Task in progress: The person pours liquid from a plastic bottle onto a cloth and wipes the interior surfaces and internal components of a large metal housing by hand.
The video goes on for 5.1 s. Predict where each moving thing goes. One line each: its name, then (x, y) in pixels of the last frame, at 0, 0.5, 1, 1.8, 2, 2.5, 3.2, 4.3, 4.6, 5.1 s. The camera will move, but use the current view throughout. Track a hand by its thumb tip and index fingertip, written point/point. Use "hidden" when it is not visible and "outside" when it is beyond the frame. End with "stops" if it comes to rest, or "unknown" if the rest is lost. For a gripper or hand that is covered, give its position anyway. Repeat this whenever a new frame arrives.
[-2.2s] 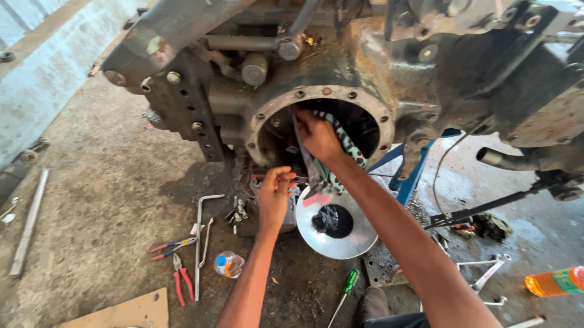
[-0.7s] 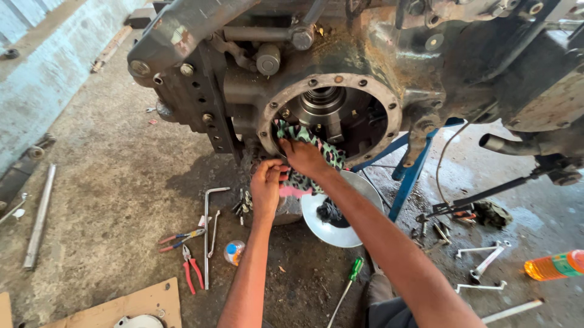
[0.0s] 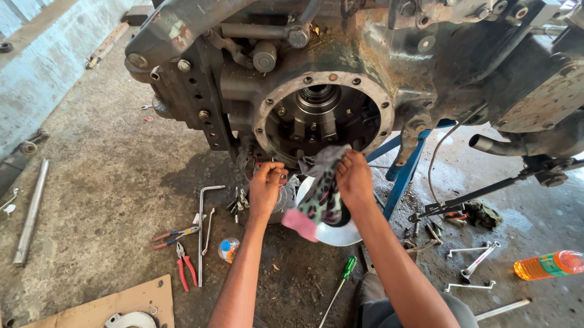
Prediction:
green leopard-print cloth with pink edge: (318, 191) (303, 168) (304, 168) (307, 181) (310, 181) (311, 182) (309, 181) (307, 178) (317, 161) (341, 197)
left hand: (278, 168)/(283, 165) (279, 172)/(283, 169) (282, 173)/(287, 171) (284, 177)/(288, 174) (284, 177)/(288, 174) (285, 180)/(289, 177) (284, 183)/(287, 180) (286, 183)/(288, 180) (285, 181)/(288, 179) (305, 166)/(307, 161)
right hand: (348, 152)/(347, 153) (307, 132)/(305, 130) (297, 130)/(303, 124) (287, 131)/(302, 122) (286, 130)/(303, 122) (303, 147)/(309, 145) (294, 146)/(312, 132) (311, 140)/(313, 134) (333, 144)/(330, 134) (359, 171)/(357, 160)

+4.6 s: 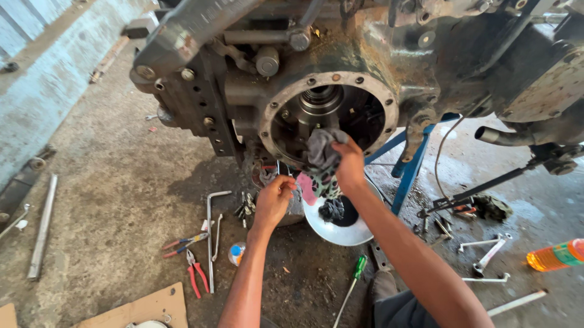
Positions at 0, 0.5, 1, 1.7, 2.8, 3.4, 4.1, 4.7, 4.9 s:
green leopard-print cloth with pink edge: (321, 162) (348, 197) (346, 191) (338, 188) (340, 191) stops
left hand: (290, 184)/(293, 181) (310, 167)/(312, 162) (341, 96)/(329, 96) (341, 96)/(331, 98) (340, 92)/(330, 107) (341, 94)/(331, 102) (340, 95)/(328, 102) (347, 100)/(329, 101) (339, 91)/(322, 99)
right hand: (337, 144)/(333, 135) (364, 170)/(362, 159) (358, 175)/(353, 165) (348, 174)/(341, 168) (350, 174)/(344, 166) stops

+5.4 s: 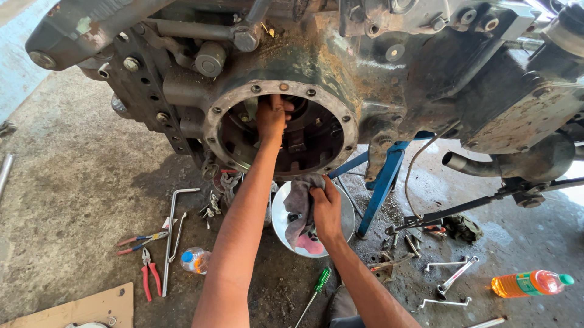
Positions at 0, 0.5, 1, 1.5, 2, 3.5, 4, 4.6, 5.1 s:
green leopard-print cloth with pink edge: (301, 210) (299, 210) (297, 211) (295, 213) (294, 210) (291, 210) (274, 209) (273, 204) (276, 157)
left hand: (276, 90)/(288, 108) (257, 96)/(284, 117) (255, 100)/(279, 125) (270, 138)/(266, 121) (281, 152)/(280, 136) (273, 200)/(277, 203) (260, 187)/(263, 189) (272, 170)/(277, 166) (300, 162)/(288, 166)
right hand: (314, 190)/(309, 179) (311, 190)/(307, 180) (308, 191)/(303, 182) (305, 192)/(300, 183) (306, 193)/(300, 184) (303, 186)/(297, 184) (295, 190)/(292, 192) (309, 176)/(303, 174) (312, 182)/(306, 179)

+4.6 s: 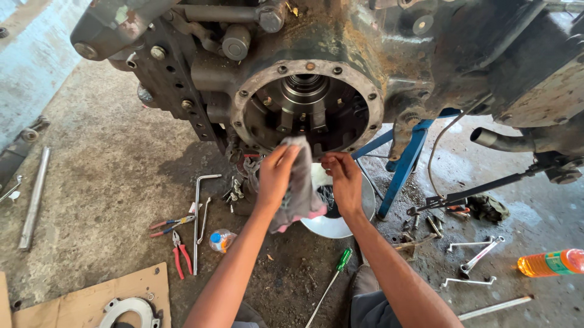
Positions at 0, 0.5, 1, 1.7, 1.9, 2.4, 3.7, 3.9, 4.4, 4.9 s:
green leopard-print cloth with pink edge: (297, 185) (296, 139) (301, 139) (312, 173) (316, 169) (311, 167) (311, 170) (313, 166) stops
left hand: (296, 151)/(300, 147) (322, 144)/(309, 148) (320, 148)/(313, 147) (326, 145)/(310, 151) (326, 144)/(310, 150) (324, 139)/(308, 147) (324, 140)/(307, 151) (323, 139)/(307, 149) (323, 144)/(312, 142) (323, 139)/(310, 142)
right hand: (332, 157)/(326, 155) (335, 163)/(329, 160) (307, 131)/(304, 113) (286, 101)/(276, 80) (285, 106)/(271, 86) (307, 98)/(300, 69) (306, 107)/(310, 69) (304, 106)/(310, 69) (334, 145)/(333, 131) (343, 186)/(336, 177)

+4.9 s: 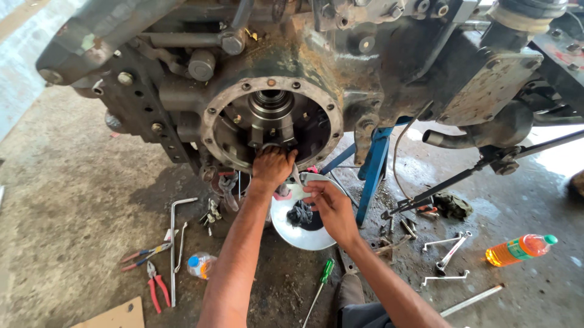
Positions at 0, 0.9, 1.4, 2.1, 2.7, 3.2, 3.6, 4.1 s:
green leopard-print cloth with pink edge: (286, 177) (291, 163) (287, 163) (272, 157) (287, 193) (286, 224) (295, 243) (304, 274)
left hand: (295, 151)/(283, 155) (326, 129)/(324, 119) (316, 140)/(314, 131) (287, 167)/(282, 166) (268, 174)/(273, 168) (267, 217)/(274, 205) (281, 228)/(287, 219) (305, 259)/(306, 265)
right hand: (315, 191)/(308, 184) (318, 195)/(312, 191) (319, 190)/(311, 185) (316, 194)/(309, 189) (322, 200)/(318, 195) (416, 235)/(408, 238) outside outside

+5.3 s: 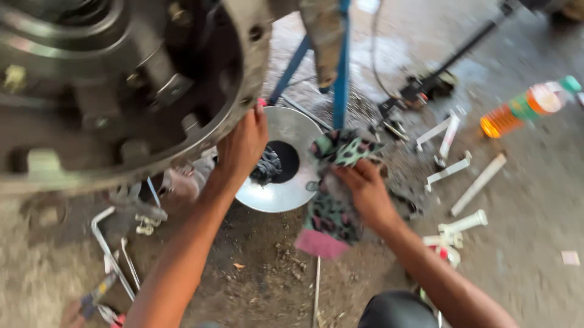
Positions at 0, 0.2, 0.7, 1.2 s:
green leopard-print cloth with pink edge: (335, 191) (296, 194) (299, 235) (307, 212)
left hand: (265, 108)/(260, 104) (256, 92)/(248, 80) (239, 86)/(232, 74) (262, 98)/(252, 91)
right hand: (340, 167)/(331, 168) (303, 199)/(297, 206) (298, 218)/(289, 226) (310, 206)/(303, 205)

